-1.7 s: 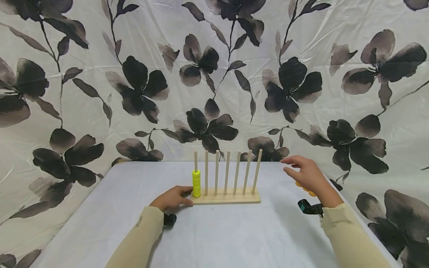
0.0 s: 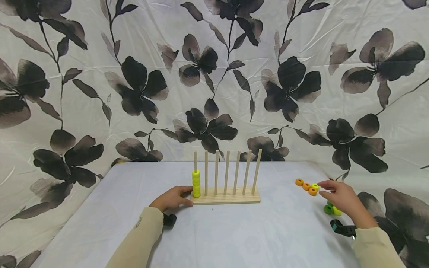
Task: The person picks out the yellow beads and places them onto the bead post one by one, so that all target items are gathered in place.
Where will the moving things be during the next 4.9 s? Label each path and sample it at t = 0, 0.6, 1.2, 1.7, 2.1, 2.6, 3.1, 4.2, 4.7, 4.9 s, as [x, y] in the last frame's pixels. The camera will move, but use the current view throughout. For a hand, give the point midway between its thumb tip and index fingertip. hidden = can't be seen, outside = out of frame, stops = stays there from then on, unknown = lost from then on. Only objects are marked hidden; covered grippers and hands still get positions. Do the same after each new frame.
yellow bead: [337, 211] [337, 211] [337, 211] [336, 209] [337, 209] [337, 210] [337, 209] [333, 198] [324, 191] [320, 187]
right hand: [310, 188] [319, 196] [323, 203] [324, 208] [324, 209] [326, 212] [325, 210] [321, 197] [311, 191] [308, 188]

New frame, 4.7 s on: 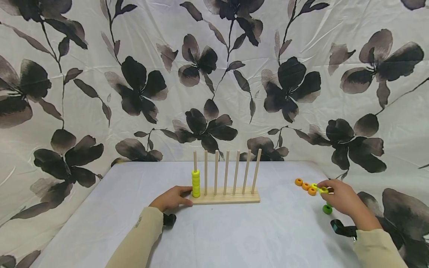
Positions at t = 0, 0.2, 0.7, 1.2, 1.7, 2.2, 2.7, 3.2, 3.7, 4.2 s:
yellow bead: [324, 191] [320, 187] [308, 179] [293, 169] [280, 162] [267, 156] [254, 151] [242, 146] [229, 142] [218, 137]
right hand: [311, 191] [307, 188] [296, 179] [284, 169] [271, 164] [259, 158] [245, 152] [234, 146] [221, 141] [211, 136]

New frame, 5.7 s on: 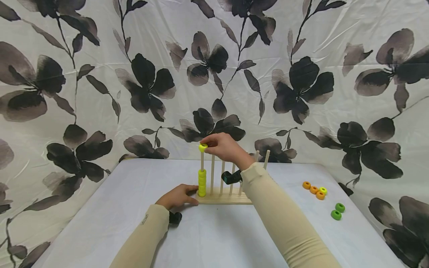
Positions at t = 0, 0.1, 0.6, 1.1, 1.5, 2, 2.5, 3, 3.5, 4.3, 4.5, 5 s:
yellow bead: [203, 147] [202, 147] [202, 150] [202, 168] stops
right hand: [197, 147] [196, 148] [196, 150] [197, 152] [197, 152] [204, 149] [216, 146] [234, 142] [257, 141] [285, 153] [290, 157] [299, 167]

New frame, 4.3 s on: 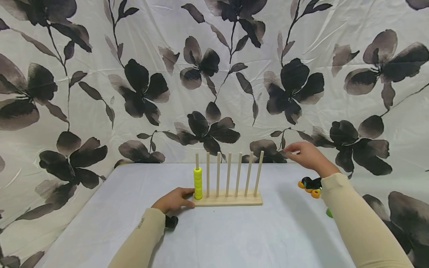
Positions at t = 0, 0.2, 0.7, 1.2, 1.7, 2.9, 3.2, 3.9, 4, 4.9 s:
yellow bead: [318, 189] [318, 189] [318, 189] [318, 189] hidden [319, 190] [320, 191] [322, 193] [322, 192] [312, 179]
right hand: [279, 153] [284, 157] [294, 167] [301, 176] [305, 183] [312, 191] [312, 193] [314, 193] [313, 192] [301, 180]

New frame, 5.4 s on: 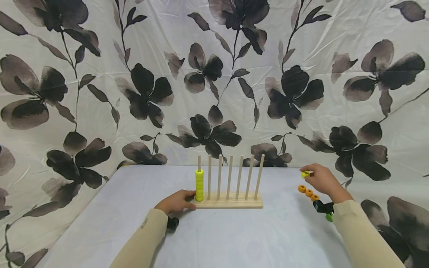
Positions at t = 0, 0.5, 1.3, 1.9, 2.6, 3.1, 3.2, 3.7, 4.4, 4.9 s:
yellow bead: [306, 174] [296, 166] [274, 151] [258, 147] [240, 145] [228, 146] [226, 146] [216, 149] [205, 151] [200, 152]
right hand: [295, 174] [286, 166] [264, 152] [250, 147] [231, 146] [219, 147] [218, 147] [208, 149] [198, 150] [193, 151]

